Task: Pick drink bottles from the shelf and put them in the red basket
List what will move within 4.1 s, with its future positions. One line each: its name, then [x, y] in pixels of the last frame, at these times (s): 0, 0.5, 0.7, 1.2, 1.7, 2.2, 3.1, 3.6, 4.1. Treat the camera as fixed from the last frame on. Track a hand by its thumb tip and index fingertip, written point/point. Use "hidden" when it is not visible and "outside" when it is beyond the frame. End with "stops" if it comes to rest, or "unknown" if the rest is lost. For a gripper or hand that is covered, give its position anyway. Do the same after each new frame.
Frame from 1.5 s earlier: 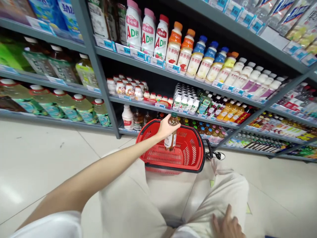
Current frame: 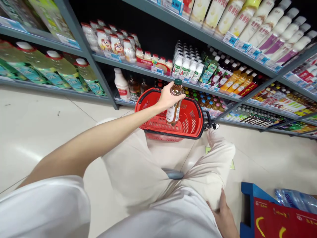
amber tea bottle with green cap: [174, 104] [173, 108] [174, 108] [175, 83] [165, 84] [161, 90] [169, 89] [175, 95] [176, 100]
left hand: [184, 96]/[181, 88] [184, 99]/[181, 91] [185, 100]/[181, 91] [176, 70]/[171, 67] [165, 74]/[164, 73] [154, 66]/[162, 74] [167, 79]/[167, 71] [175, 83]/[175, 76] [183, 90]/[180, 84]
right hand: [211, 201]/[221, 187] [210, 174]/[216, 156] [190, 136]/[189, 126] [179, 88]/[169, 100] [170, 98]/[166, 102] [164, 105]/[163, 105] [174, 97]/[165, 105] [174, 101]/[164, 113] [171, 103]/[165, 117]

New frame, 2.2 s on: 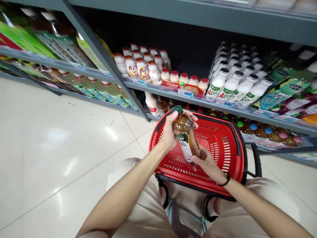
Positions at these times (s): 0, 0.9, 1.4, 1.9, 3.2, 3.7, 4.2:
amber tea bottle with green cap: [187, 138] [200, 135] [208, 149] [209, 155] [207, 148] [208, 150] [216, 156]
left hand: [178, 111]/[191, 115] [198, 131]/[199, 112] [212, 147]/[214, 123] [225, 152]/[221, 130] [226, 159]/[219, 131] [221, 157]/[220, 132] [225, 166]/[229, 138]
right hand: [189, 156]/[189, 149] [207, 144]/[193, 148] [206, 149]/[188, 167] [201, 150]/[189, 171] [203, 145]/[189, 150] [202, 147]/[189, 157] [200, 153]/[190, 169]

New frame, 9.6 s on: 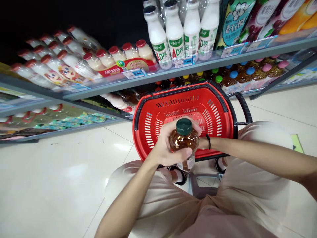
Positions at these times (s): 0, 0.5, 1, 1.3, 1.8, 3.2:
amber tea bottle with green cap: [185, 144] [182, 145] [169, 134] [163, 124] [170, 118] [190, 117]
left hand: [193, 154]/[199, 137] [180, 137]/[187, 129] [145, 104]/[154, 105] [127, 100]/[135, 100] [131, 99]/[140, 96] [194, 122]/[190, 113]

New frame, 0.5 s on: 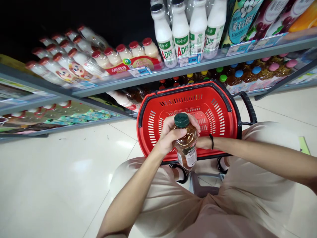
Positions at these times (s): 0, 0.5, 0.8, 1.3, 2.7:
amber tea bottle with green cap: [185, 143] [172, 131] [167, 121] [173, 115] [193, 117]
left hand: [185, 134]/[191, 127] [151, 101]/[159, 103] [133, 97]/[140, 97] [137, 96]/[145, 94] [197, 121]/[193, 112]

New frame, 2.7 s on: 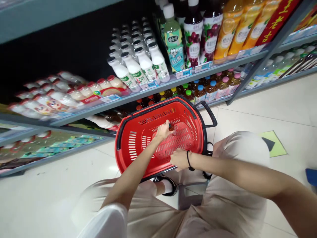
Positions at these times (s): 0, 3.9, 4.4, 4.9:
amber tea bottle with green cap: [171, 128] [179, 122] stops
amber tea bottle with green cap: hidden [128, 122] [128, 129] [134, 133]
left hand: [174, 132]/[169, 125] [135, 112]/[117, 95] [137, 120]/[121, 102] [141, 126]/[126, 109]

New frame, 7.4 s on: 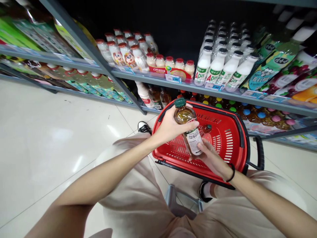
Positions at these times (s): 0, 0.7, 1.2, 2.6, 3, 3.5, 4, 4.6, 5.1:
left hand: [199, 125]/[191, 109] [201, 124]/[191, 110] [200, 125]/[191, 111] [199, 127]/[191, 113] [199, 127]/[191, 113] [199, 125]/[191, 113] [199, 125]/[190, 112] [199, 125]/[191, 112] [189, 109]/[183, 108]

